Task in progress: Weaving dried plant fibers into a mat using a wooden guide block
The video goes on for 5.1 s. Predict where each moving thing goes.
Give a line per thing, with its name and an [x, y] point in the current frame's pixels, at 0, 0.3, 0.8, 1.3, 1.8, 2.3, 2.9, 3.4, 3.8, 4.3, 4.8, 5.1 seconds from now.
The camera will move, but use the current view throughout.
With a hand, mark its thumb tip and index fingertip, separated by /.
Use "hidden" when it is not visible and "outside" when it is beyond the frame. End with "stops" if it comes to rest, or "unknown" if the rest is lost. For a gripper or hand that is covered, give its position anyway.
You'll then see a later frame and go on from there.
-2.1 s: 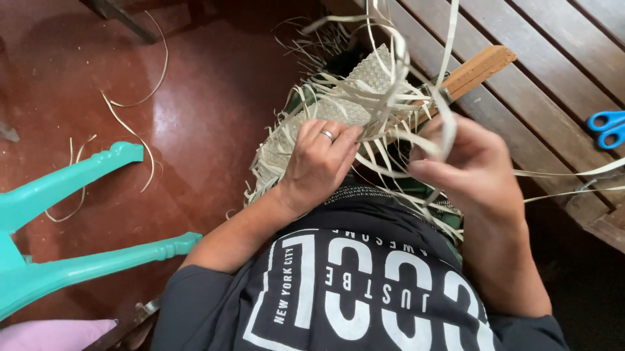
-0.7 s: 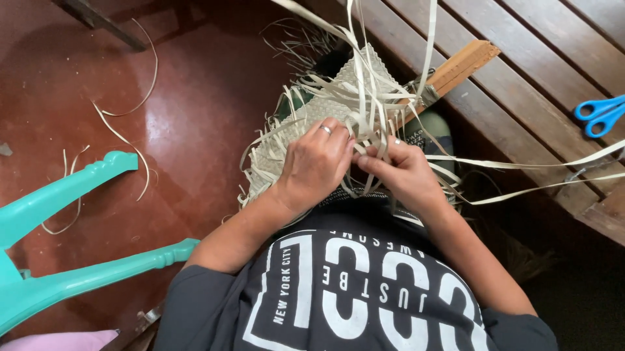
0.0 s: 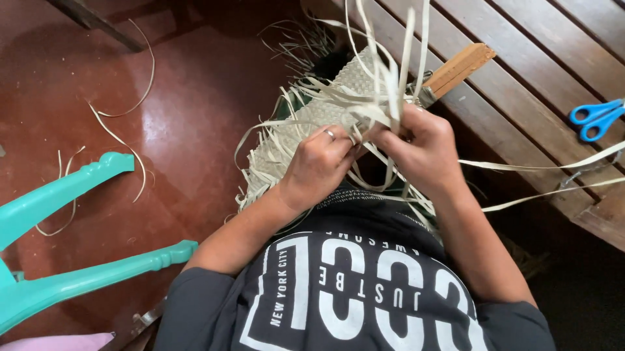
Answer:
woven fiber mat with loose strands: [327, 112] [332, 110] [332, 111] [335, 109] [333, 108] [334, 108] [333, 108] [336, 109] [326, 117] [323, 126] [324, 127] [320, 118]
wooden guide block with clip: [451, 74] [453, 74] [453, 76] [460, 71] [457, 70] [455, 75] [457, 71] [458, 81] [462, 82] [456, 77] stops
left hand: [358, 145]/[348, 154] [364, 145]/[355, 150] [367, 141]/[359, 140] [371, 141]/[364, 143] [367, 139]/[366, 139] [371, 140]/[363, 136] [371, 133]/[370, 136] [354, 133]/[367, 143] [379, 106]/[383, 107] [272, 14]/[286, 12] [322, 123]/[328, 125] [304, 131]/[302, 135]
right hand: [366, 134]/[387, 144] [367, 183]/[372, 176] [369, 163]/[378, 161] [397, 137]/[414, 121] [385, 160]/[401, 159] [379, 158]/[398, 159] [380, 152]/[381, 151] [466, 200]/[526, 146] [391, 184]/[386, 183] [427, 211]/[432, 212] [358, 135]/[354, 93] [350, 130]/[344, 93]

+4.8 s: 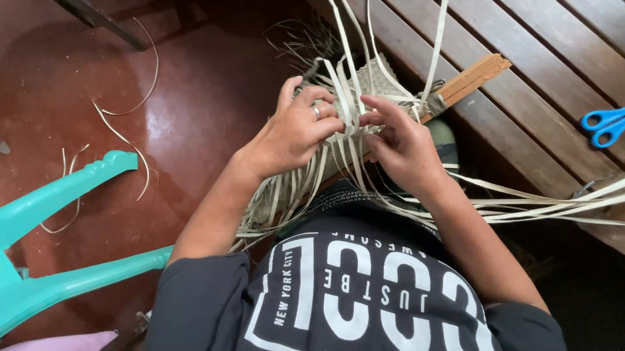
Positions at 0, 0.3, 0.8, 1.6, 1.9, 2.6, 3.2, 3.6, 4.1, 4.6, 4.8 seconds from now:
woven fiber mat with loose strands: [332, 132] [328, 123] [321, 133] [328, 132] [338, 121] [332, 136] [318, 133] [314, 141] [312, 136] [327, 126] [328, 126]
left hand: [330, 128]/[336, 130] [312, 136]/[310, 140] [182, 126]/[200, 104] [355, 125]/[367, 116] [328, 123]/[344, 125] [230, 118]/[225, 87] [338, 142]/[349, 139] [174, 66]/[189, 59] [323, 135]/[332, 129] [340, 134]/[337, 132] [339, 133]/[334, 127]
right hand: [367, 141]/[363, 98] [357, 135]/[353, 98] [371, 137]/[364, 94] [386, 127]/[387, 124] [377, 123]/[388, 127] [373, 136]/[373, 133] [377, 137]/[370, 139] [372, 137]/[367, 140] [360, 133]/[360, 137] [401, 124]/[395, 122] [386, 152]/[382, 144]

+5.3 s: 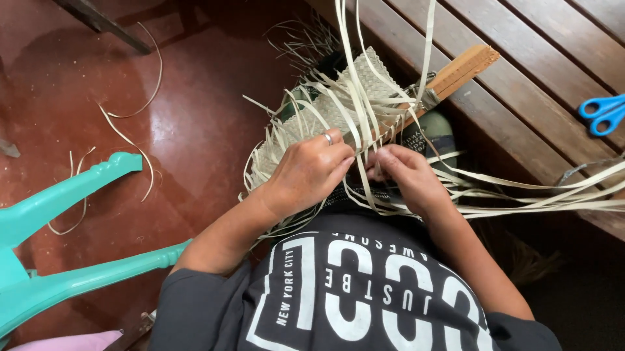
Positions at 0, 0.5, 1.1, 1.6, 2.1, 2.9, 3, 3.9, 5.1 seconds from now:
woven fiber mat with loose strands: [327, 117] [325, 120] [324, 119] [326, 111] [329, 97] [338, 94] [342, 89] [339, 83] [344, 88]
wooden guide block with clip: [455, 76] [456, 79] [454, 81] [456, 78] [465, 53] [483, 48] [487, 45] [487, 43] [490, 49]
left hand: [351, 158]/[348, 158] [349, 160]/[343, 171] [347, 153]/[352, 155] [355, 154]/[350, 154] [367, 140]/[365, 141] [388, 127]/[384, 133] [385, 126]/[382, 131] [390, 129]/[383, 126] [392, 129]/[390, 125]
right hand: [376, 153]/[368, 161] [390, 178]/[395, 161] [360, 200]/[363, 191] [384, 178]/[384, 173] [374, 149]/[370, 138] [404, 167]/[407, 143] [418, 157]/[422, 153] [391, 153]/[394, 157] [394, 168]/[409, 170]

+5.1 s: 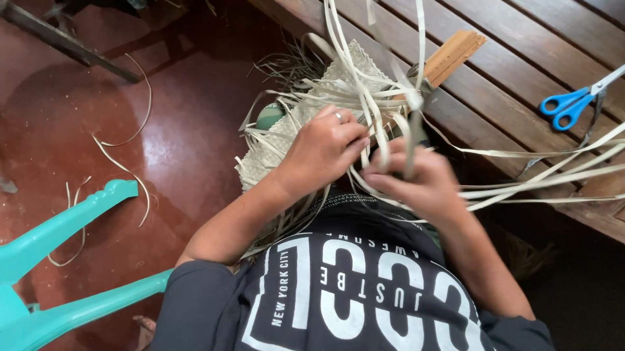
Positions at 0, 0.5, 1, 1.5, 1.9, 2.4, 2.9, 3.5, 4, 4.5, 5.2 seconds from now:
woven fiber mat with loose strands: [314, 107] [317, 106] [318, 102] [320, 101] [318, 104] [317, 104] [316, 107] [321, 105] [319, 106] [319, 103] [324, 117]
left hand: [365, 141]/[362, 137] [364, 132]/[360, 134] [370, 132]/[365, 130] [372, 135]/[363, 135] [372, 135]/[363, 136] [372, 127]/[368, 129] [376, 131]/[366, 131] [378, 128]/[366, 127] [378, 128]/[373, 122] [369, 112]/[380, 118] [392, 17]/[397, 23]
right hand: [368, 178]/[383, 179] [380, 148]/[383, 150] [390, 121]/[394, 117] [377, 163]/[386, 159] [380, 155]/[385, 151] [420, 124]/[424, 115] [387, 110]/[395, 108] [396, 152]/[410, 145] [382, 141]/[385, 137] [463, 175]/[511, 130] [414, 182]/[409, 179]

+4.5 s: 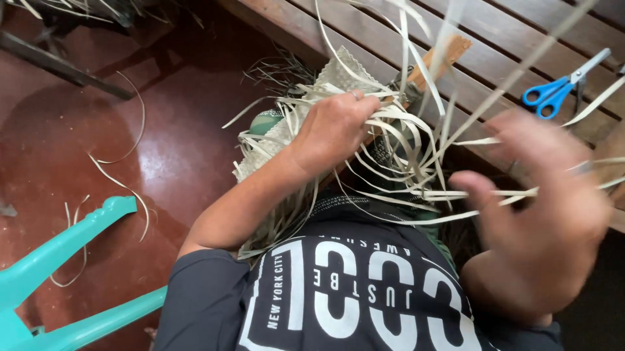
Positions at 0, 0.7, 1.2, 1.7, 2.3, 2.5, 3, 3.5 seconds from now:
woven fiber mat with loose strands: [305, 109] [311, 122] [314, 131] [296, 137] [306, 121] [305, 123] [314, 129] [309, 124]
wooden guide block with clip: [435, 64] [429, 71] [432, 64] [416, 66] [418, 66] [419, 66] [425, 65] [426, 64]
left hand: [355, 114]/[366, 120] [370, 21]/[375, 27] outside [321, 131]/[330, 131] [312, 140]/[309, 145] [297, 147]/[297, 150] [309, 122]/[329, 122] [330, 125]/[349, 123]
right hand: [444, 173]/[486, 126] [405, 180]/[400, 178] [449, 236]/[436, 220] [363, 133]/[358, 110] [347, 133]/[347, 97] [348, 133]/[346, 97] [391, 116]/[381, 105] [369, 114]/[370, 118]

